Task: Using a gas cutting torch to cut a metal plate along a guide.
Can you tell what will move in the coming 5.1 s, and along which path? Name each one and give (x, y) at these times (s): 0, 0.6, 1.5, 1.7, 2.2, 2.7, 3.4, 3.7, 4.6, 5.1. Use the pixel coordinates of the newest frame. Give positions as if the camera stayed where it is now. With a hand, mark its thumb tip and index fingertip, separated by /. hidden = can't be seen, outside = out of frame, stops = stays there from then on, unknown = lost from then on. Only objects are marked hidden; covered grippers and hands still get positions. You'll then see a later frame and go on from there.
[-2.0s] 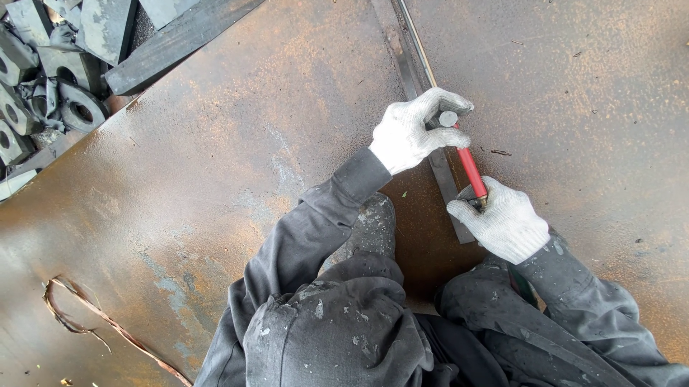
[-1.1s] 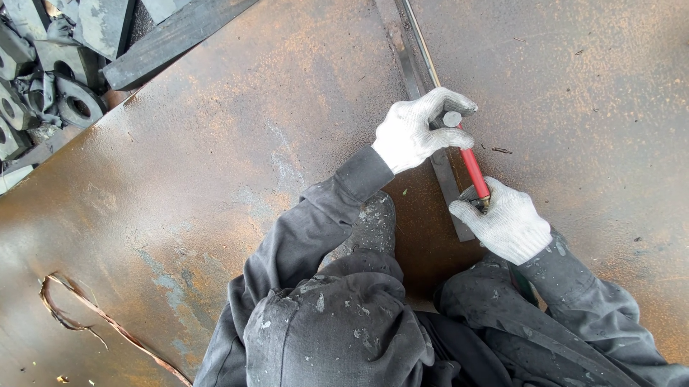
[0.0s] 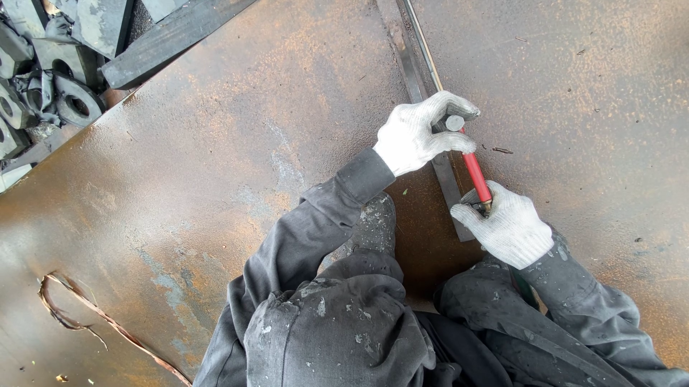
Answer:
gas cutting torch with red handle: (455, 124) (456, 125) (457, 128) (456, 128) (456, 130) (457, 131) (458, 133) stops
left hand: (471, 149)/(468, 109) (473, 152)/(471, 111) (472, 154)/(470, 113) (472, 156)/(471, 114) (473, 158)/(470, 115) (473, 158)/(472, 119) (474, 161)/(473, 119) (474, 161)/(472, 121) (475, 165)/(474, 123) (475, 166)/(474, 127)

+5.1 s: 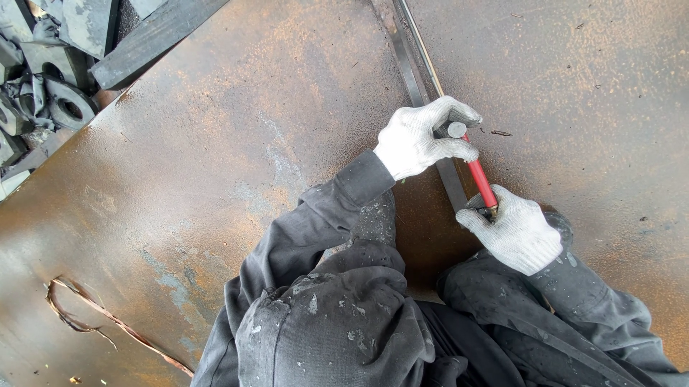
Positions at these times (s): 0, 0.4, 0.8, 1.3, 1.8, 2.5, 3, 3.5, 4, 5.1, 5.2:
gas cutting torch with red handle: (458, 130) (458, 132) (458, 134) (459, 135) (459, 137) (456, 140) (459, 141) (462, 142) (463, 143) stops
left hand: (474, 158)/(472, 118) (474, 161)/(473, 119) (475, 164)/(473, 121) (475, 163)/(473, 123) (476, 164)/(474, 124) (472, 167)/(473, 126) (476, 168)/(475, 127) (478, 171)/(477, 131) (477, 173)/(477, 132) stops
right hand: (459, 218)/(479, 210) (460, 219)/(479, 211) (460, 220)/(479, 213) (462, 221)/(480, 213) (462, 222)/(485, 214) (461, 225)/(484, 218) (462, 226)/(486, 218) (463, 227)/(486, 215) (463, 229)/(488, 219) stops

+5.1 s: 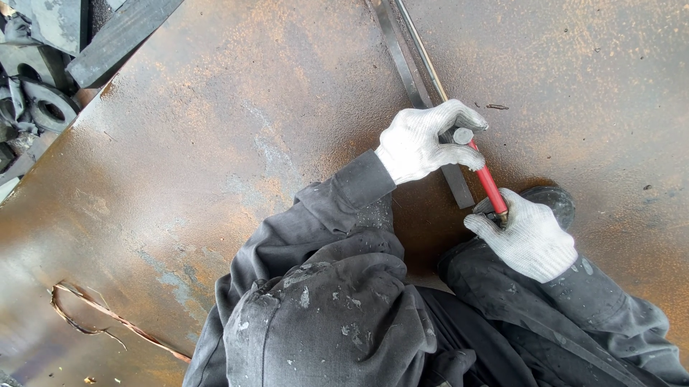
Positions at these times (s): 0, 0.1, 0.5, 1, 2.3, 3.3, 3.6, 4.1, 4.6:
gas cutting torch with red handle: (463, 137) (464, 137) (464, 139) (464, 140) (465, 144) (466, 146) stops
left hand: (479, 167)/(478, 123) (479, 167)/(480, 123) (479, 169)/(480, 126) (480, 172)/(480, 126) (481, 175)/(482, 131) (482, 179)/(484, 133) stops

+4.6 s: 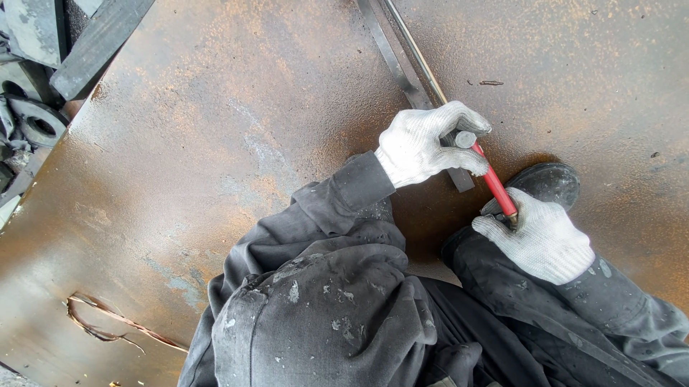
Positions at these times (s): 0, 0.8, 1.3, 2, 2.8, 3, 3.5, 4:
gas cutting torch with red handle: (465, 140) (467, 142) (468, 145) (470, 148) (469, 150) stops
left hand: (482, 172)/(482, 124) (483, 176)/(485, 127) (484, 180)/(487, 130) (484, 182)/(487, 134) (484, 184)/(488, 136) (484, 185)/(488, 137) stops

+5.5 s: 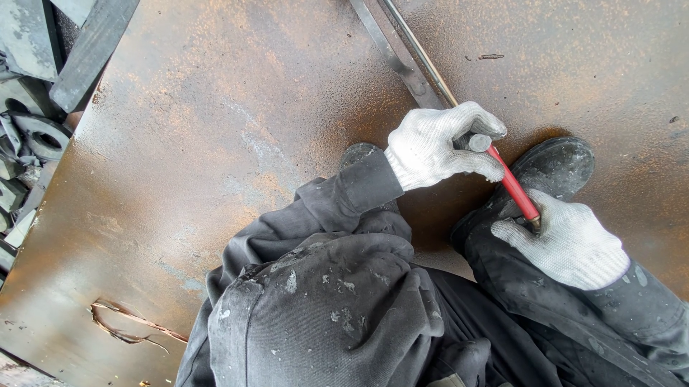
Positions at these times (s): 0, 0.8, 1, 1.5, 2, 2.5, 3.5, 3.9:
gas cutting torch with red handle: (480, 143) (482, 148) (481, 149) (481, 150) (483, 152) (483, 154) (484, 157) (483, 159)
left hand: (495, 179)/(497, 127) (496, 182)/(499, 132) (496, 184)/(499, 133) (497, 186)/(500, 135) (499, 187)/(502, 137) (499, 190)/(502, 139) (499, 194)/(504, 144) (499, 195)/(504, 145)

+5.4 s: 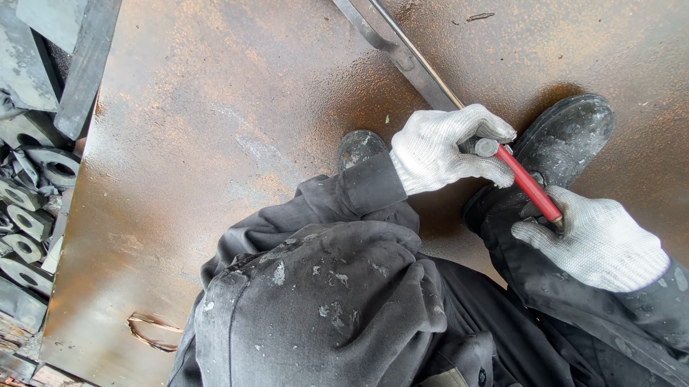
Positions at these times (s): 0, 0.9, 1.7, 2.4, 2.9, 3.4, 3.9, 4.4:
gas cutting torch with red handle: (487, 147) (508, 157) (595, 18) outside outside outside outside outside
left hand: (504, 184)/(504, 133) (514, 172)/(529, 151) (679, 103)/outside (682, 51)/outside outside outside outside outside
right hand: (514, 232)/(538, 199) (523, 232)/(555, 212) (592, 167)/(621, 150) (627, 154)/(652, 125) (645, 160)/(681, 112) (492, 29)/(518, 10) outside outside

